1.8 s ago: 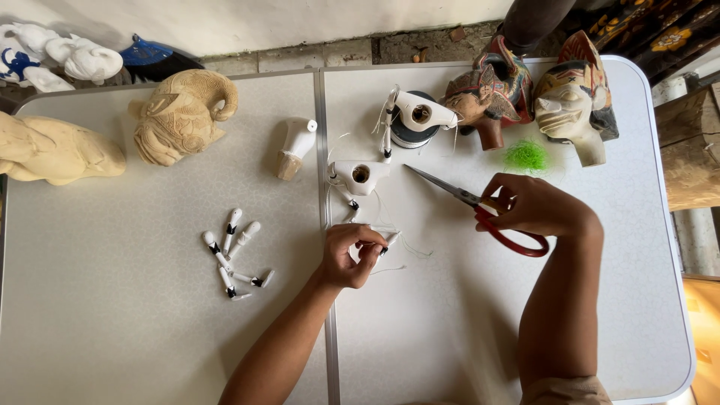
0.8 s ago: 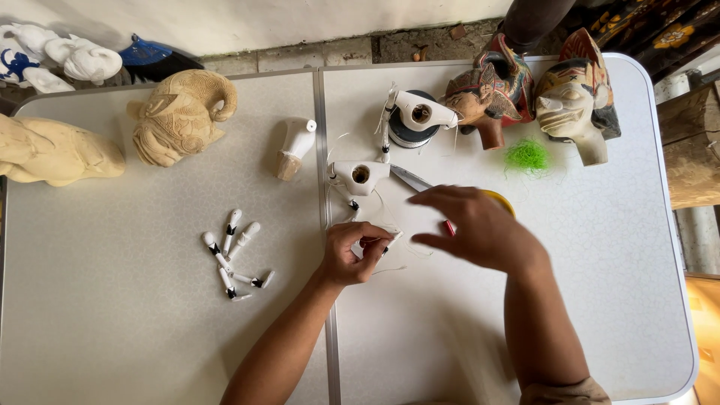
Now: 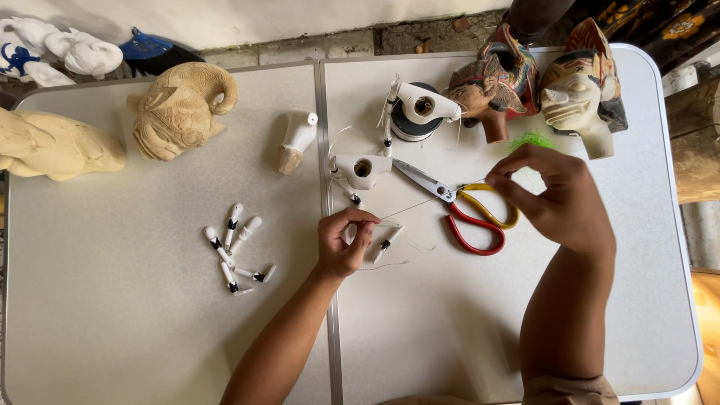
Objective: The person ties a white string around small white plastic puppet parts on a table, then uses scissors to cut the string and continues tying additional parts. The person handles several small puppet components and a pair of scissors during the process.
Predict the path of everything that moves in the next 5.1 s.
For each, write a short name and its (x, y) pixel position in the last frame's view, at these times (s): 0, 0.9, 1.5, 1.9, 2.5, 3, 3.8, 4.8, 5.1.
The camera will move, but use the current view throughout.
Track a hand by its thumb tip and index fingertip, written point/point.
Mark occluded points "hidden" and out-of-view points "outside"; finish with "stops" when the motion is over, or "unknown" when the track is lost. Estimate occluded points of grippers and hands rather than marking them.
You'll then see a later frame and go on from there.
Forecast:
jointed white and black puppet arm: (385, 243) (385, 243) (385, 243) (385, 243) (385, 243) (385, 243) (385, 243) (398, 241) (399, 239)
piece of white string: (431, 200) (485, 205) (526, 209) stops
piece of white string: (380, 266) (380, 266) (354, 263) (355, 253) (387, 213) (394, 218) (411, 221) (438, 227) (438, 225)
left hand: (370, 223)/(377, 225) (332, 218)/(340, 217) (334, 216)/(340, 216) (335, 217)/(342, 216) (380, 226)/(384, 203) (396, 222)/(395, 215) (404, 220)/(405, 218) (396, 241)/(409, 214) (401, 240)/(411, 214)
right hand: (493, 180)/(493, 178) (455, 228)/(448, 215) (365, 269)/(371, 269) (364, 273)/(369, 275) (393, 216)/(390, 212) (396, 206)/(394, 205) (410, 233)/(402, 217) (443, 231)/(438, 227) (445, 236)/(437, 228)

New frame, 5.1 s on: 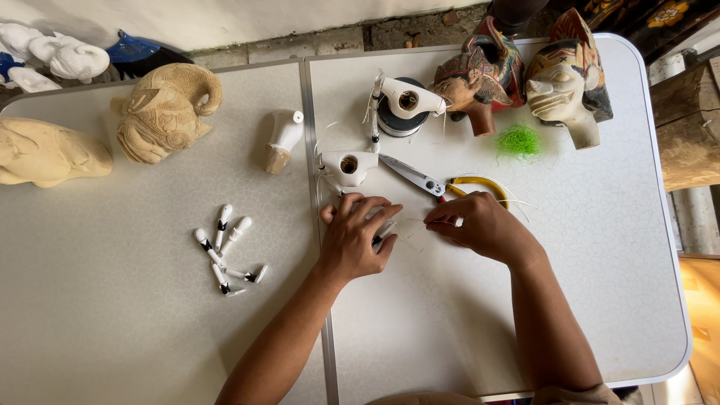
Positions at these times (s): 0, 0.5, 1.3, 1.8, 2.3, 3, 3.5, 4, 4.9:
jointed white and black puppet arm: (379, 235) (376, 229) (368, 222) (368, 222) (365, 224) (366, 224) (367, 226) stops
piece of white string: (420, 220) (421, 217) (420, 224) (421, 227) (420, 227) (421, 228) (417, 232) (394, 225) (391, 227)
left hand: (390, 236)/(399, 210) (390, 225)/(396, 209) stops
right hand: (432, 231)/(425, 223) (435, 215)/(425, 203) (429, 225)/(422, 218) (428, 225)/(424, 220) (425, 226)/(421, 223) (425, 227)/(421, 223) (421, 231)/(416, 226) (401, 232)/(396, 220) (402, 237)/(395, 227)

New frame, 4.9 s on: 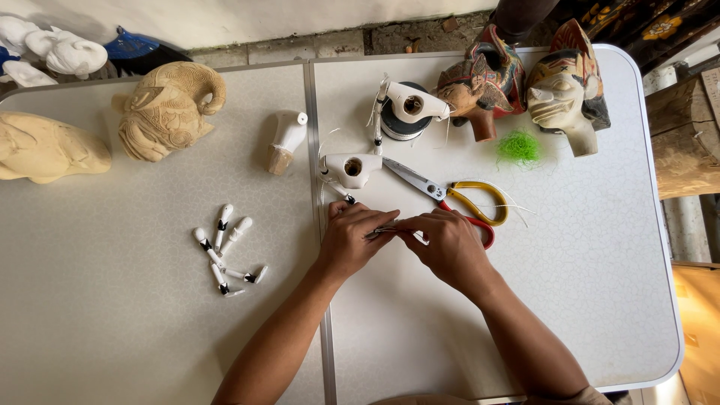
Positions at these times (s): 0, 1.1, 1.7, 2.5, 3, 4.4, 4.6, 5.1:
jointed white and black puppet arm: (378, 232) (374, 221) (375, 220) (403, 213) (404, 214) (397, 216) (402, 219) (403, 224)
piece of white string: (394, 230) (432, 204) (446, 190) (462, 188) (465, 186) (425, 216) (427, 219) (425, 222)
left hand: (396, 227)/(401, 214) (392, 218)/(390, 202) (393, 219)/(391, 204) (388, 216)/(400, 201) (389, 220)/(387, 215) (380, 222)/(375, 228) stops
right hand: (404, 239)/(397, 229) (435, 194)/(438, 180) (464, 180)/(458, 167) (476, 184)/(476, 181) (485, 179)/(484, 178) (437, 215)/(433, 195) (406, 244)/(405, 208) (399, 230)/(400, 219)

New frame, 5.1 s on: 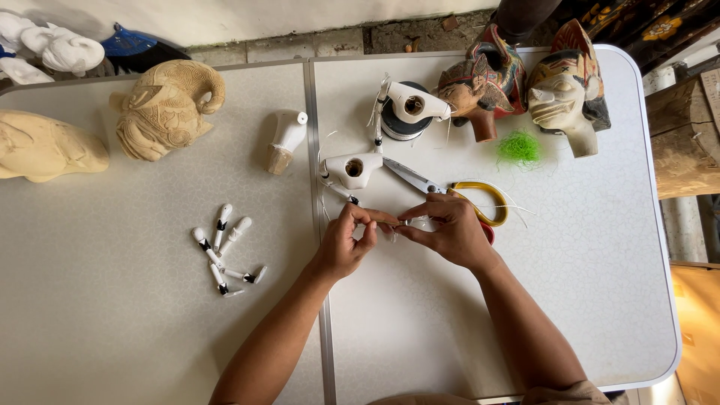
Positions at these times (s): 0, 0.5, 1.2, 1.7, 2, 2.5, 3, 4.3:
piece of white string: (425, 222) (442, 219) (427, 221) (428, 223) (424, 217) (416, 206) hidden (391, 241)
left hand: (376, 221)/(371, 229) (370, 221)/(365, 227) (348, 211)/(345, 216) (390, 229)/(390, 217) (393, 228)/(397, 224) (383, 220)/(386, 224) (384, 223)/(388, 229) (383, 219)/(386, 223)
right hand: (399, 230)/(400, 219) (407, 225)/(413, 212) (398, 224)/(403, 213) (401, 226)/(405, 215) (398, 228)/(403, 215) (412, 232)/(406, 192) (410, 213)/(395, 210) (423, 234)/(415, 227)

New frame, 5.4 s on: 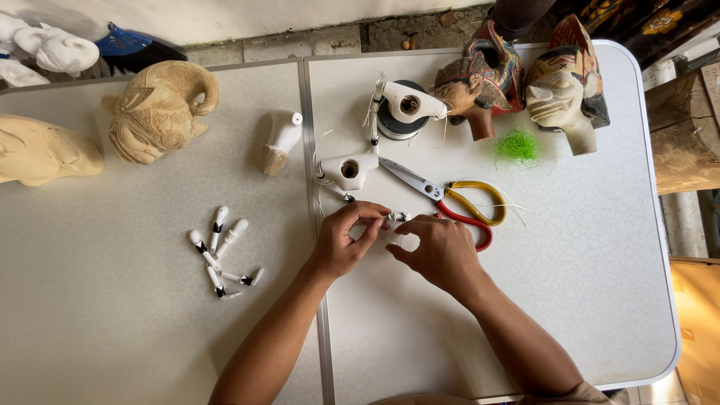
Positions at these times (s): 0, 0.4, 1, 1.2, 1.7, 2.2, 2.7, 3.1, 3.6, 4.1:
jointed white and black puppet arm: (397, 217) (396, 215) (385, 222) (374, 235) (357, 232) stops
piece of white string: (395, 239) (405, 227) (412, 210) (401, 217) (397, 220) (402, 217) (393, 225) stops
left hand: (381, 220)/(383, 221) (380, 219)/(384, 220) (367, 221)/(370, 236) (360, 224)/(359, 236) (380, 234)/(371, 213) (379, 225)/(383, 225) stops
right hand: (396, 252)/(401, 237) (415, 239)/(410, 232) (433, 213)/(426, 202) (423, 217)/(419, 208) (421, 221)/(416, 214) (426, 215)/(420, 208) (432, 204)/(424, 201) (404, 229)/(399, 228) (409, 227)/(409, 226) (413, 226)/(416, 224)

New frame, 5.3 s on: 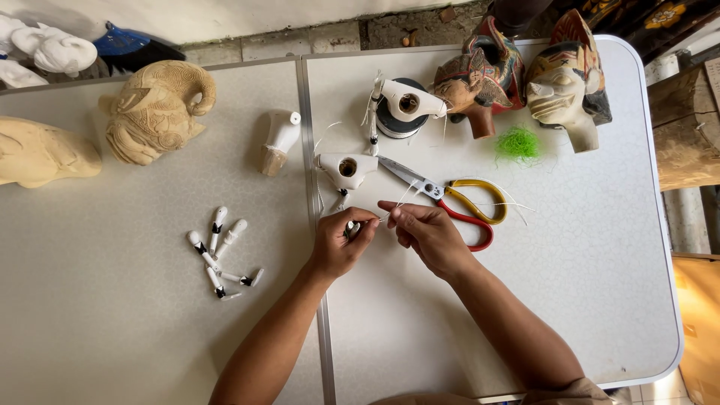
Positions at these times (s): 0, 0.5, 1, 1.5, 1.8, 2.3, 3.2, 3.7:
jointed white and black puppet arm: (352, 230) (354, 230) (362, 225) (380, 221) (382, 219) (393, 215) (397, 210) (390, 219)
piece of white string: (396, 208) (394, 214) (398, 210) (404, 214) (408, 219) (409, 222) (391, 229) (392, 237)
left hand: (376, 222)/(378, 224) (378, 224)/(381, 227) (370, 224)/(384, 220) (369, 221)/(388, 196) (383, 222)/(392, 210) (386, 226)/(387, 221) (382, 229)/(387, 229) (383, 241)/(360, 254)
right hand: (393, 211)/(383, 219) (413, 201)/(411, 204) (430, 192)/(426, 198) (444, 187)/(444, 192) (434, 190)/(438, 193) (398, 239)/(397, 208) (393, 238)/(395, 226) (388, 248)/(389, 236)

